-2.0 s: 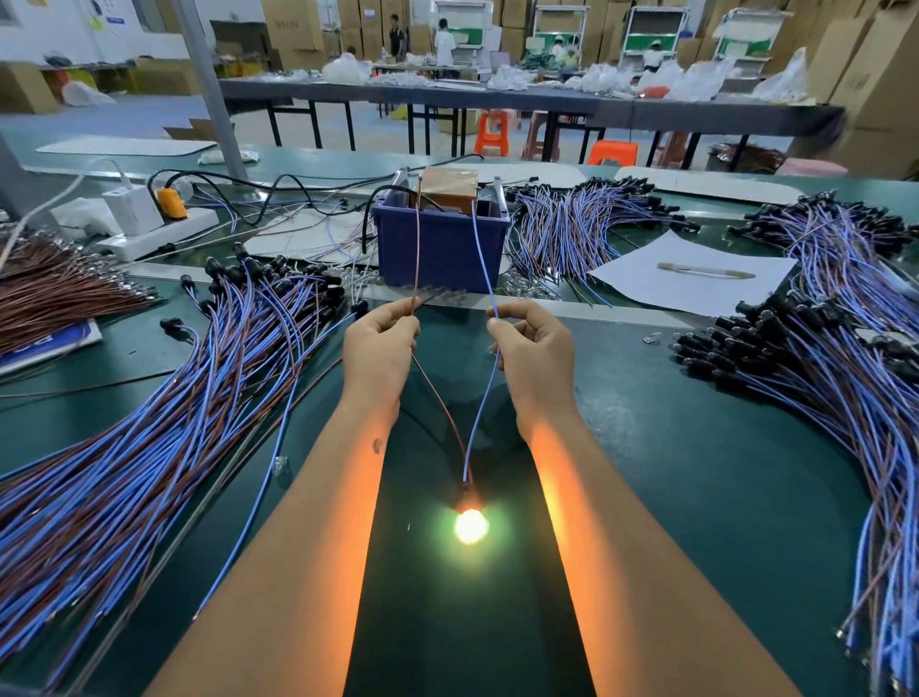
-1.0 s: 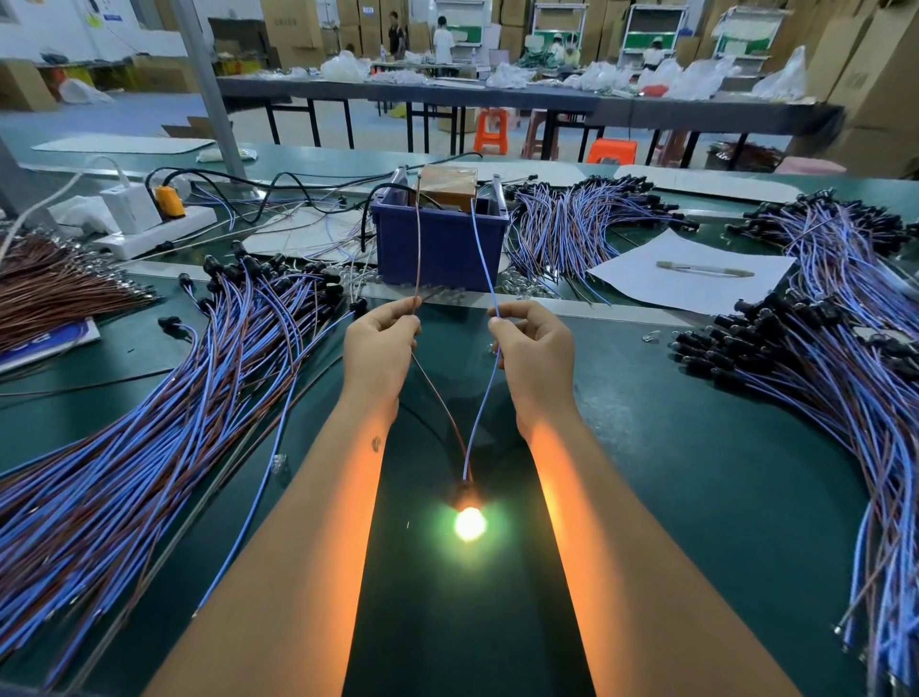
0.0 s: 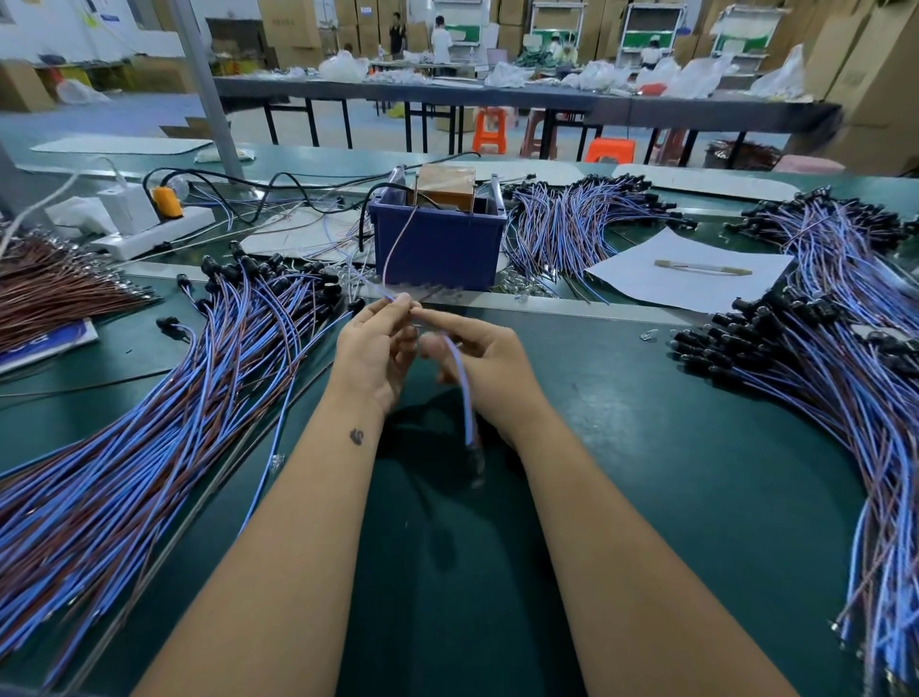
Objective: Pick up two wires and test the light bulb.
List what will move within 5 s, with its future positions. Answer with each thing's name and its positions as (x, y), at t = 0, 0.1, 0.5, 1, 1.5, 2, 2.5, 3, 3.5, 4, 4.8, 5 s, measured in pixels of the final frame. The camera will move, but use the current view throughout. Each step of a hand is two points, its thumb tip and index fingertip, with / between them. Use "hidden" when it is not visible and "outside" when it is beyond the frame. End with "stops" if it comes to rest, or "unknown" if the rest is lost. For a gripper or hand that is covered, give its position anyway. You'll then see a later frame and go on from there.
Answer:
bulb socket with blue and brown wires: (445, 339) (443, 309) (509, 352) (821, 378) hidden hidden hidden hidden hidden hidden hidden hidden
bulb socket with blue and brown wires: hidden hidden hidden hidden hidden hidden (336, 373) (365, 322) (532, 355) (500, 370) (478, 366) (452, 373)
left hand: (407, 299)/(404, 304) (402, 298)/(395, 303) (506, 355)/(517, 356) (801, 461)/(862, 428) (765, 460)/(831, 460) (413, 335)/(434, 329) (360, 333)/(366, 328) (424, 301)/(448, 297) (542, 355)/(518, 401) (470, 305)/(470, 336) (469, 319)/(437, 282) (439, 314)/(440, 287)
right hand: (421, 340)/(414, 305) (462, 309)/(443, 298) (560, 289)/(533, 311) (810, 306)/(808, 340) (800, 327)/(806, 306) (469, 338)/(446, 329) (451, 355)/(432, 356) (463, 328)/(441, 336) (521, 308)/(503, 329) (492, 326)/(484, 323) (506, 322)/(498, 322) (526, 320)/(517, 321)

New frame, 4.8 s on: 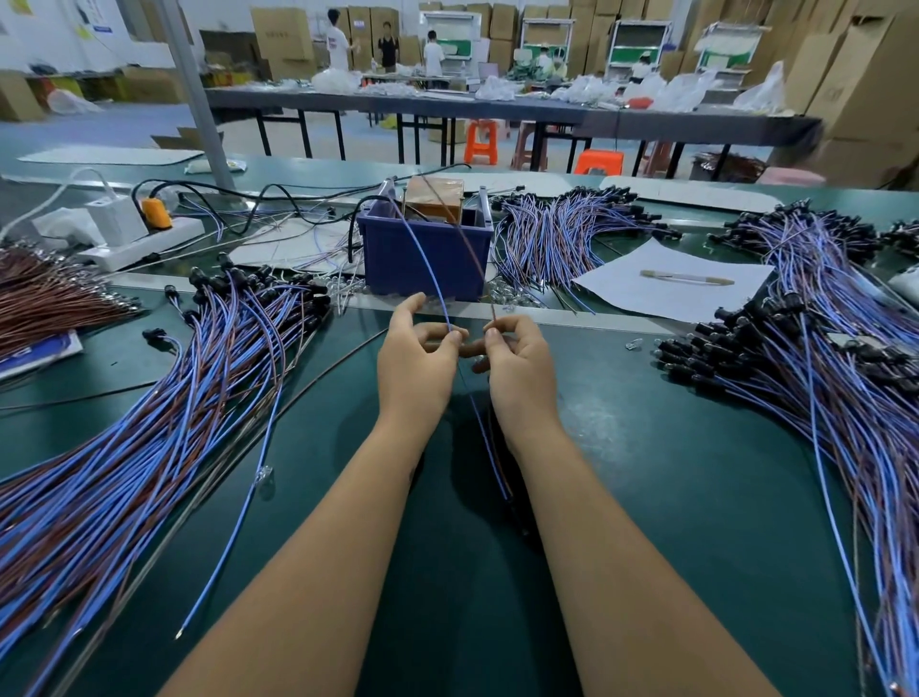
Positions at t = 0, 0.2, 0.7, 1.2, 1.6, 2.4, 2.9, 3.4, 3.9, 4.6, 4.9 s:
bulb socket with blue and brown wires: (465, 377) (439, 383) (421, 387) (422, 390) (451, 378) (467, 326) (484, 344) (737, 402) (842, 457) hidden hidden
left hand: (456, 329)/(424, 293) (426, 325)/(427, 298) (406, 334)/(406, 305) (413, 338)/(411, 307) (448, 324)/(450, 310) (412, 310)/(420, 320) (454, 324)/(459, 327) (721, 437)/(750, 426) (852, 536)/(911, 538) (360, 347)/(369, 341) (340, 363)/(333, 355)
right hand: (492, 333)/(485, 332) (512, 331)/(503, 332) (504, 329)/(495, 329) (503, 328)/(492, 328) (474, 331)/(462, 327) (454, 325)/(442, 312) (556, 307)/(531, 333) (725, 322)/(719, 350) (821, 375)/(828, 363) (425, 359)/(427, 338) (440, 357)/(430, 357)

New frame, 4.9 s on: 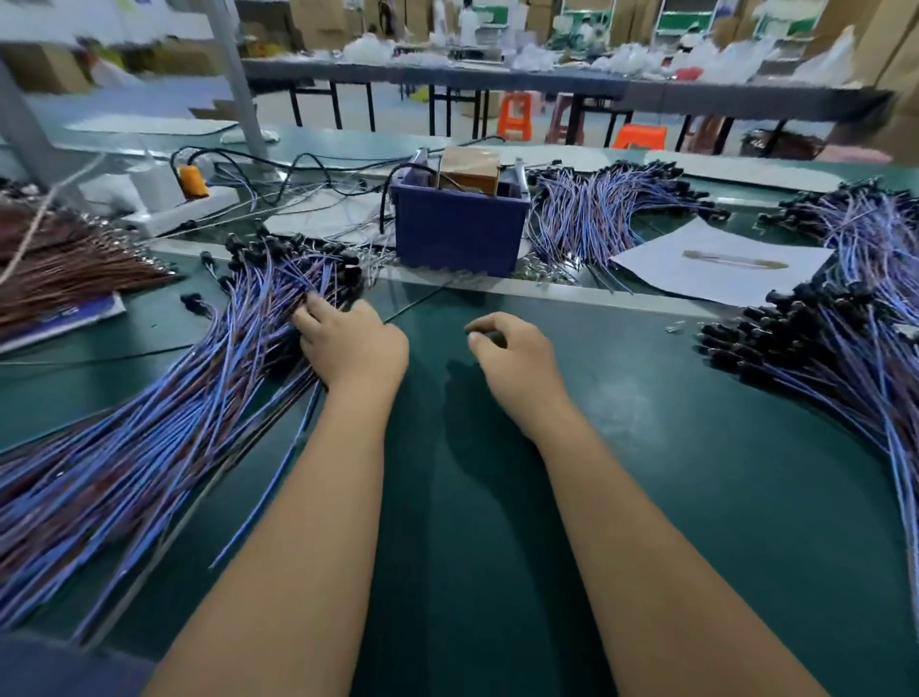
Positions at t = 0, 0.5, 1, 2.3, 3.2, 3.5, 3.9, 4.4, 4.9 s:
bulb socket with blue and brown wires: (294, 359) (352, 360) (445, 292) (505, 323) (482, 363) (474, 358) (470, 355) (491, 367) (519, 348)
left hand: (370, 334)/(364, 327) (432, 299)/(458, 289) (453, 322)/(468, 313) (523, 359)/(523, 319) (430, 314)/(455, 306) (423, 290)/(450, 271) (417, 289)/(429, 261) (453, 280)/(460, 271) (507, 310)/(518, 332)
right hand: (472, 331)/(461, 332) (488, 318)/(468, 327) (524, 297)/(528, 282) (528, 304)/(515, 308) (530, 303)/(520, 312) (543, 294)/(529, 300) (546, 292)/(532, 292) (460, 328)/(452, 338) (515, 298)/(503, 301)

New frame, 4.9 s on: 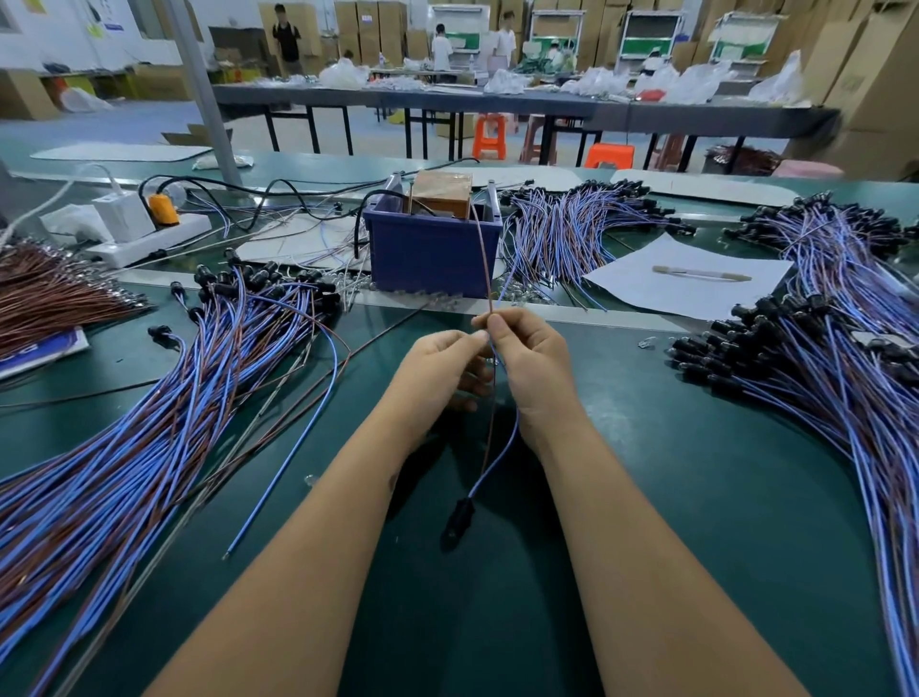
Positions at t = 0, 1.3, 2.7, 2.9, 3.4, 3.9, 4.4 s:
bulb socket with blue and brown wires: (494, 371) (411, 371) (420, 377) (420, 377) (414, 376) (402, 372) (439, 379)
left hand: (481, 333)/(492, 355) (399, 308)/(422, 296) (403, 317)/(420, 304) (401, 316)/(419, 305) (383, 313)/(407, 308) (358, 317)/(381, 305) (424, 314)/(446, 307)
right hand: (489, 321)/(476, 325) (507, 312)/(492, 314) (516, 315)/(500, 313) (517, 315)/(501, 313) (532, 316)/(515, 317) (532, 317)/(516, 318) (482, 316)/(472, 318)

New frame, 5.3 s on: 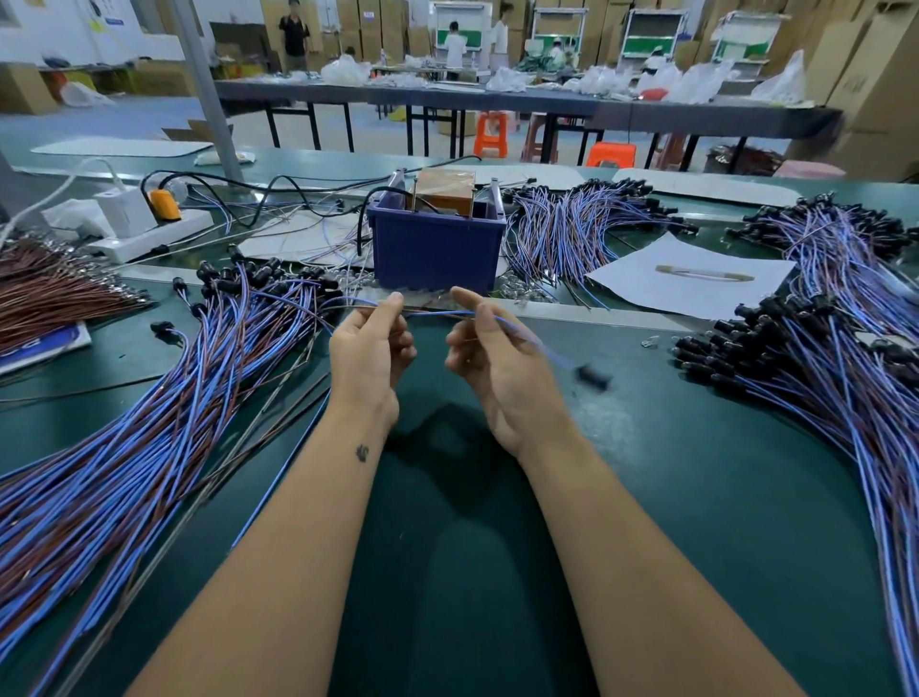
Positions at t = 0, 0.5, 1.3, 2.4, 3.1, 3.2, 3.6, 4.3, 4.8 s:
bulb socket with blue and brown wires: (445, 312) (562, 319) (848, 451) hidden hidden hidden hidden hidden hidden
bulb socket with blue and brown wires: hidden hidden hidden (391, 279) (532, 315) (550, 332) (502, 363) (463, 403) (464, 394)
bulb socket with blue and brown wires: hidden hidden hidden (320, 424) (292, 412) (286, 411) (291, 405) stops
left hand: (400, 297)/(391, 312) (553, 318)/(556, 320) (791, 475)/(851, 466) (404, 330)/(432, 307) (395, 349)/(411, 330) (382, 365)/(392, 348) (459, 323)/(483, 332) (462, 343)/(468, 321) (459, 332)/(471, 319)
right hand: (474, 309)/(450, 297) (633, 288)/(604, 302) (837, 358)/(848, 335) (460, 343)/(442, 336) (536, 305)/(517, 320) (569, 310)/(545, 314) (487, 332)/(472, 347) (467, 337)/(457, 349) (464, 327)/(459, 333)

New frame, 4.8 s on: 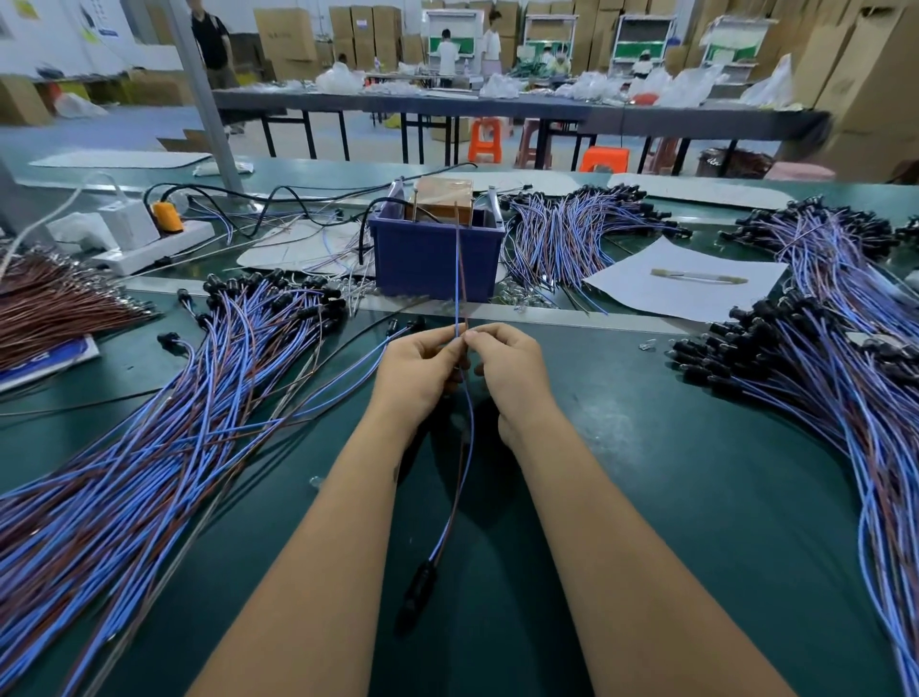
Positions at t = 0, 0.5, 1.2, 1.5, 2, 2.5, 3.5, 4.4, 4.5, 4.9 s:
bulb socket with blue and brown wires: (468, 400) (441, 377) (431, 381) (427, 376) (426, 376) (430, 378) (426, 374) (449, 359) (443, 347) (440, 303)
left hand: (462, 339)/(473, 326) (402, 348)/(425, 337) (386, 339)/(393, 301) (385, 343)/(414, 319) (386, 341)/(394, 308) (390, 337)/(393, 302) (387, 335)/(393, 301) (421, 306)/(430, 311) (414, 305)/(415, 309) (386, 303)/(381, 306)
right hand: (467, 334)/(462, 340) (526, 329)/(511, 318) (502, 329)/(499, 317) (499, 328)/(494, 314) (500, 328)/(492, 310) (496, 327)/(490, 310) (494, 326)/(488, 307) (467, 341)/(451, 314) (440, 361)/(432, 302) (509, 300)/(490, 294)

